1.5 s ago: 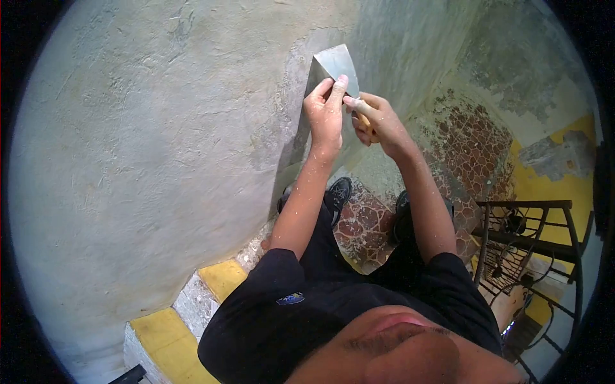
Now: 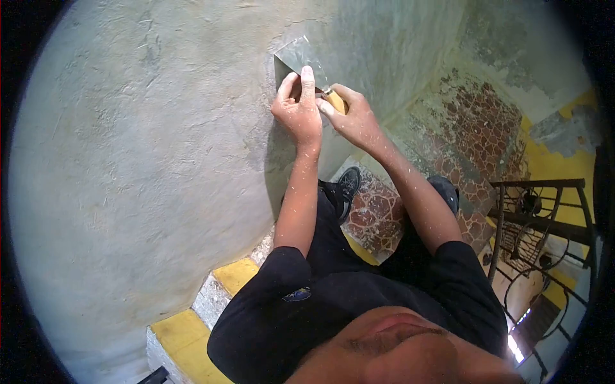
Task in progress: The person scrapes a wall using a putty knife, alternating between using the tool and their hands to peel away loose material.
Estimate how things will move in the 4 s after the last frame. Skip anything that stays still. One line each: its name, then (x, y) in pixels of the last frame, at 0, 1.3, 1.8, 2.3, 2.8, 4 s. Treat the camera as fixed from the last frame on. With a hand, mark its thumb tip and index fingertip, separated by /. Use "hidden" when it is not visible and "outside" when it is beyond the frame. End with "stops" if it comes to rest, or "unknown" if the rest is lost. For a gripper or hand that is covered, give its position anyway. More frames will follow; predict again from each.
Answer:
putty knife with yellow handle: (318, 83) (312, 99) (308, 98) (299, 97) (312, 93) (309, 100)
left hand: (307, 71)/(308, 74) (279, 91)/(297, 103) (276, 84)/(293, 104) (271, 76)/(287, 81) (272, 84)/(292, 70) (274, 85)/(294, 78)
right hand: (317, 103)/(327, 98) (321, 110)/(328, 106) (315, 112)/(323, 112) (303, 113)/(307, 114) (324, 106)/(332, 102) (315, 115)/(319, 118)

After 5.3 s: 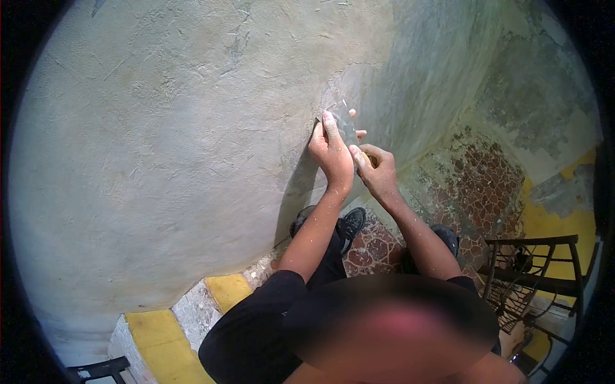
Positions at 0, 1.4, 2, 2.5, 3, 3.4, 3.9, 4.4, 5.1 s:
putty knife with yellow handle: (349, 136) (348, 135) (339, 130) (340, 129) (341, 133) (341, 130) (345, 123) (353, 110) (341, 131)
left hand: (326, 114)/(343, 114) (324, 117)/(334, 116) (323, 115)/(341, 118) (324, 114)/(341, 116) (325, 118)/(341, 116) (325, 113)/(342, 114) (327, 102)/(344, 104) (346, 107)/(359, 109) (321, 114)/(340, 121)
right hand: (351, 151)/(352, 153) (352, 150)/(354, 123) (347, 156)/(343, 127) (349, 154)/(345, 126) (350, 158)/(347, 128) (347, 157)/(345, 125) (350, 148)/(350, 118) (359, 132)/(358, 104) (349, 159)/(345, 130)

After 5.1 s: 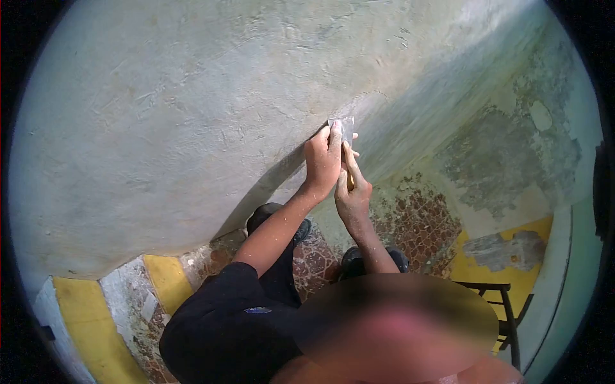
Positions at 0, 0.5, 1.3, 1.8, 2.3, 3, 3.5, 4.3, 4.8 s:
putty knife with yellow handle: (346, 144) (354, 139) (375, 182) (398, 236) (394, 167) (363, 170) (347, 171) (333, 164) (334, 159)
left hand: (337, 123)/(348, 135) (348, 110)/(355, 124) (363, 168)/(366, 166) (320, 190)/(333, 189) (354, 164)/(361, 167) (358, 157)/(359, 156) (339, 148)/(339, 160) (317, 143)/(324, 146) (327, 131)/(327, 133)
right hand: (343, 171)/(348, 144) (345, 158)/(353, 136) (373, 190)/(378, 177) (390, 248)/(382, 233) (382, 188)/(384, 173) (357, 181)/(347, 184) (354, 178)/(344, 189) (338, 175)/(329, 191) (338, 167)/(327, 181)

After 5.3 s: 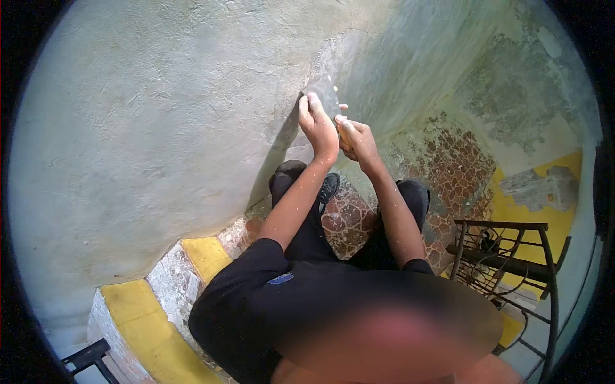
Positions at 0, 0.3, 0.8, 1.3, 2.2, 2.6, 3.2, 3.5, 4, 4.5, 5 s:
putty knife with yellow handle: (332, 109) (319, 115) (314, 114) (313, 114) (315, 113) (326, 113) (316, 114) (314, 112) (344, 91) (324, 111) (317, 107)
left hand: (312, 94)/(325, 93) (293, 103)/(310, 96) (292, 98)/(309, 96) (296, 96)/(311, 97) (297, 96)/(313, 95) (309, 93)/(324, 98) (297, 96)/(313, 98) (301, 94)/(312, 97) (336, 73)/(349, 83) (300, 97)/(315, 96) (300, 90)/(314, 94)
right hand: (340, 117)/(337, 133) (326, 125)/(320, 129) (323, 126)/(314, 127) (318, 134)/(308, 141) (325, 127)/(322, 145) (334, 124)/(329, 143) (321, 128)/(322, 148) (317, 133)/(316, 151) (349, 107)/(338, 124) (332, 119)/(338, 142) (325, 119)/(326, 141)

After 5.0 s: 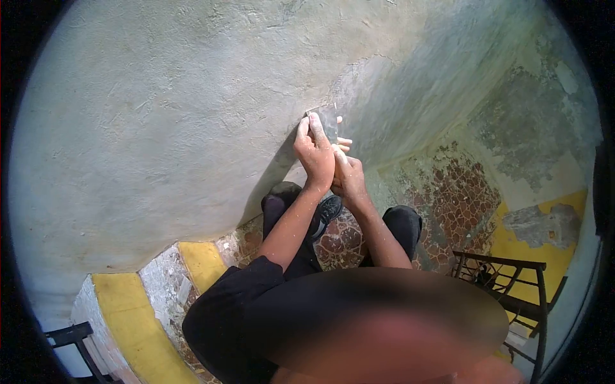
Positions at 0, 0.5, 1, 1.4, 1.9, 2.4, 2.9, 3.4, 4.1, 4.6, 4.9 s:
putty knife with yellow handle: (331, 133) (348, 126) (335, 135) (333, 136) (334, 130) (344, 125) (337, 136) (337, 134) (348, 105) (345, 135) (342, 135)
left hand: (315, 115)/(328, 120) (334, 111)/(347, 119) (318, 121)/(331, 125) (317, 123)/(331, 126) (320, 112)/(333, 117) (328, 109)/(341, 118) (321, 122)/(338, 128) (323, 119)/(339, 127) (338, 87)/(350, 101) (327, 120)/(347, 126) (325, 121)/(343, 125)
right hand: (337, 147)/(335, 169) (352, 139)/(344, 159) (343, 147)/(336, 164) (340, 150)/(333, 167) (338, 143)/(327, 157) (350, 142)/(334, 147) (344, 149)/(338, 168) (346, 150)/(337, 165) (349, 123)/(336, 140) (353, 147)/(347, 167) (349, 147)/(340, 165)

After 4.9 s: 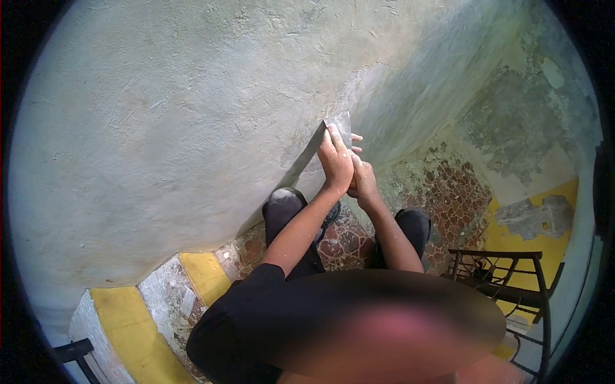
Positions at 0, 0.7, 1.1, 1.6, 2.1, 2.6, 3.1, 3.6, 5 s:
putty knife with yellow handle: (346, 139) (345, 139) (344, 125) (353, 133) (340, 141) (327, 135) (329, 132) (336, 124) (331, 135)
left hand: (331, 126)/(347, 130) (333, 124)/(346, 132) (335, 111)/(346, 123) (336, 115)/(355, 124) (332, 127)/(338, 136) (317, 124)/(327, 133) (325, 123)/(333, 126) (330, 112)/(340, 116) (326, 122)/(323, 129)
right hand: (353, 151)/(345, 168) (350, 152)/(343, 169) (343, 143)/(329, 149) (359, 146)/(349, 161) (342, 156)/(346, 129) (316, 157)/(331, 123) (313, 156)/(332, 123) (321, 146)/(340, 111) (313, 158)/(336, 126)

